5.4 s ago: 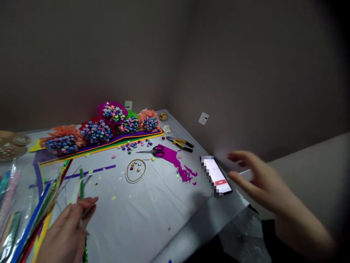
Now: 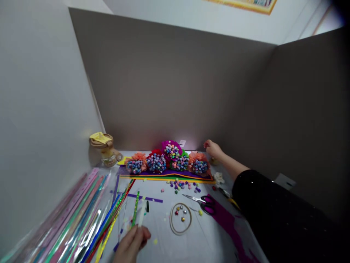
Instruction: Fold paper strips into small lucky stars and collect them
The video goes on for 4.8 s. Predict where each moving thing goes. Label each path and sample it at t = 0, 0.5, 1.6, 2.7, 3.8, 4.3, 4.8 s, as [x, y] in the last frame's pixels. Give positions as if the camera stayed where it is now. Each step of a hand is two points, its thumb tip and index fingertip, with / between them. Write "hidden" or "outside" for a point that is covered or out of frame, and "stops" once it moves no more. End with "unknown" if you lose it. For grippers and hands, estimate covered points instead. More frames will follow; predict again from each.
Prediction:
shiny green paper strip with white back: [142, 214] [157, 237] [168, 224] [172, 229] [177, 231] [176, 237] [173, 234]
left hand: [141, 226]/[145, 239] [165, 255]/[169, 257] [155, 233]/[159, 221] [168, 238]/[168, 238] [178, 244]/[178, 243] [174, 237]/[172, 242] [170, 240]/[171, 243]
right hand: [205, 148]/[203, 147] [197, 219]/[190, 215] [185, 227]/[179, 226] [183, 225]/[181, 228] [178, 243]/[185, 239] [177, 242]/[183, 244] [178, 245]/[179, 247]

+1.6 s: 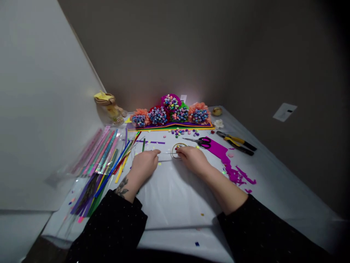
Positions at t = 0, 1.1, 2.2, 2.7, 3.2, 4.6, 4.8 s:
shiny green paper strip with white back: [166, 153] [169, 155] [171, 152] [170, 154] [168, 154] [157, 162] [157, 161]
left hand: [155, 157]/[159, 152] [165, 158]/[166, 160] [172, 159]/[173, 160] [169, 155]/[168, 159] [166, 158]/[167, 160] [152, 147]/[150, 150] [150, 148]/[150, 150]
right hand: [180, 153]/[175, 154] [178, 152]/[177, 155] [170, 155]/[177, 156] [170, 155]/[175, 158] [171, 158]/[173, 161] [165, 177]/[161, 183] [164, 180]/[163, 183]

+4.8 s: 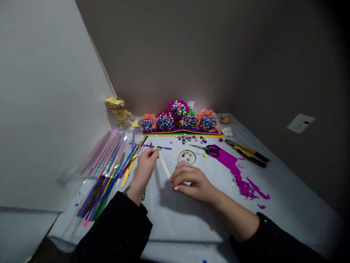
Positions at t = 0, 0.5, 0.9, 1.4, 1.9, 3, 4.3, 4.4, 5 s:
shiny green paper strip with white back: [165, 168] [176, 169] [179, 166] [183, 170] [185, 151] [176, 162] [181, 157] [182, 157] [183, 155]
left hand: [158, 154]/[158, 156] [170, 162]/[172, 166] [176, 165]/[177, 168] [180, 166]/[180, 169] [177, 168]/[175, 171] [174, 163]/[174, 165] [177, 165]/[178, 169] stops
right hand: [173, 189]/[173, 192] [174, 168]/[179, 172] [177, 159]/[181, 166] [179, 161]/[177, 160] [205, 146]/[208, 133] [175, 170]/[180, 170] [179, 162]/[183, 166] [179, 161]/[182, 163] [178, 162]/[183, 168]

